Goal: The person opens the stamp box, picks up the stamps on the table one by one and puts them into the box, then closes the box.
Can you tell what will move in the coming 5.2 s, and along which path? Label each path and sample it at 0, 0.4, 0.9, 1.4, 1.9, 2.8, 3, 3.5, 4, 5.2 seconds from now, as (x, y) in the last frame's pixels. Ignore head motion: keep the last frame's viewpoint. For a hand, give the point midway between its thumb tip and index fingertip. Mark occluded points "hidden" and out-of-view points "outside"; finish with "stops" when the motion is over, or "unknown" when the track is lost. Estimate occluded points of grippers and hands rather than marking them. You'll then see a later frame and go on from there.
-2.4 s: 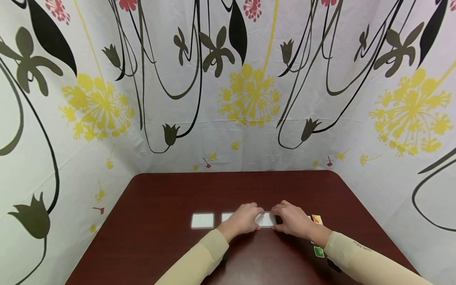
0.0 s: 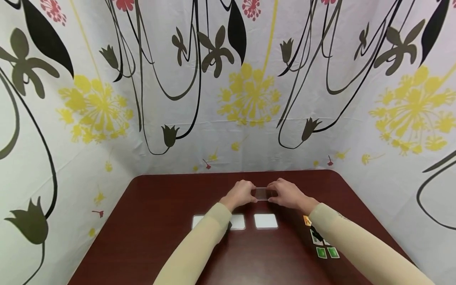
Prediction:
left hand: (262, 196) (261, 201) (260, 200) (260, 199) (260, 196) (240, 205) (235, 210) (232, 221) stops
right hand: (272, 196) (271, 199) (271, 200) (271, 199) (271, 198) (257, 201) (251, 207) (245, 220) (244, 223) (243, 223)

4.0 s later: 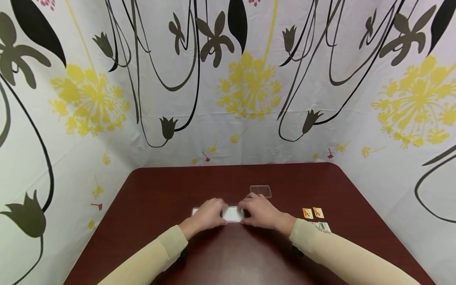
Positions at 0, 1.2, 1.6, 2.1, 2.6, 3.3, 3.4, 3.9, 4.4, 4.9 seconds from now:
clear plastic box lid: (232, 214) (232, 214) (233, 213) (232, 207) (232, 194) (232, 185) (232, 186) (231, 189) stops
left hand: (231, 218) (232, 217) (232, 216) (232, 211) (232, 197) (231, 187) (231, 188) (231, 191) stops
right hand: (244, 217) (243, 217) (243, 216) (243, 211) (242, 197) (242, 188) (242, 188) (241, 192) stops

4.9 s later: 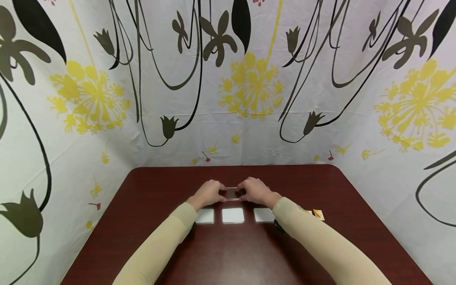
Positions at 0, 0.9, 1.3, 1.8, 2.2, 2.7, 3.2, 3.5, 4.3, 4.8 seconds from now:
left hand: (231, 195) (230, 195) (223, 191) (213, 196) (204, 204) (204, 218) stops
right hand: (241, 196) (241, 196) (236, 192) (225, 198) (217, 208) (214, 220) stops

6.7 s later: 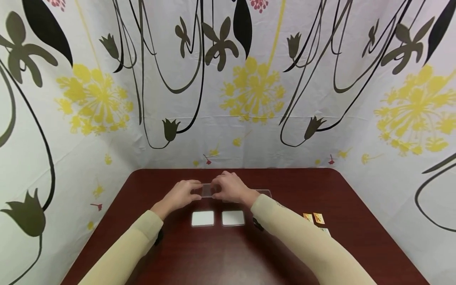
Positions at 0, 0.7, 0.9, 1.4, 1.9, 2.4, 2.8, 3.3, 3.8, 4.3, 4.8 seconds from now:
left hand: (206, 191) (207, 196) (208, 198) (208, 199) (208, 196) (220, 197) (241, 205) (261, 216) (267, 218) stops
right hand: (216, 194) (216, 198) (217, 200) (217, 200) (218, 196) (236, 189) (257, 188) (282, 195) (306, 211) (311, 216) (309, 217)

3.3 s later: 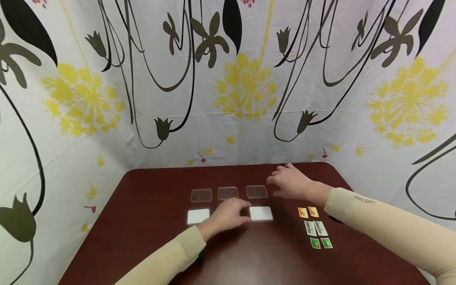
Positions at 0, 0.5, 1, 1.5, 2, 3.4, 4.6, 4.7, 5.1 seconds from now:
orange stamp: (303, 212) (303, 212) (303, 212) (303, 210) (304, 211) (300, 211) (271, 207) (269, 208) (266, 210)
right hand: (276, 191) (299, 205) (304, 211) (303, 211) (304, 210) (304, 212) (276, 204) (274, 205) (271, 208)

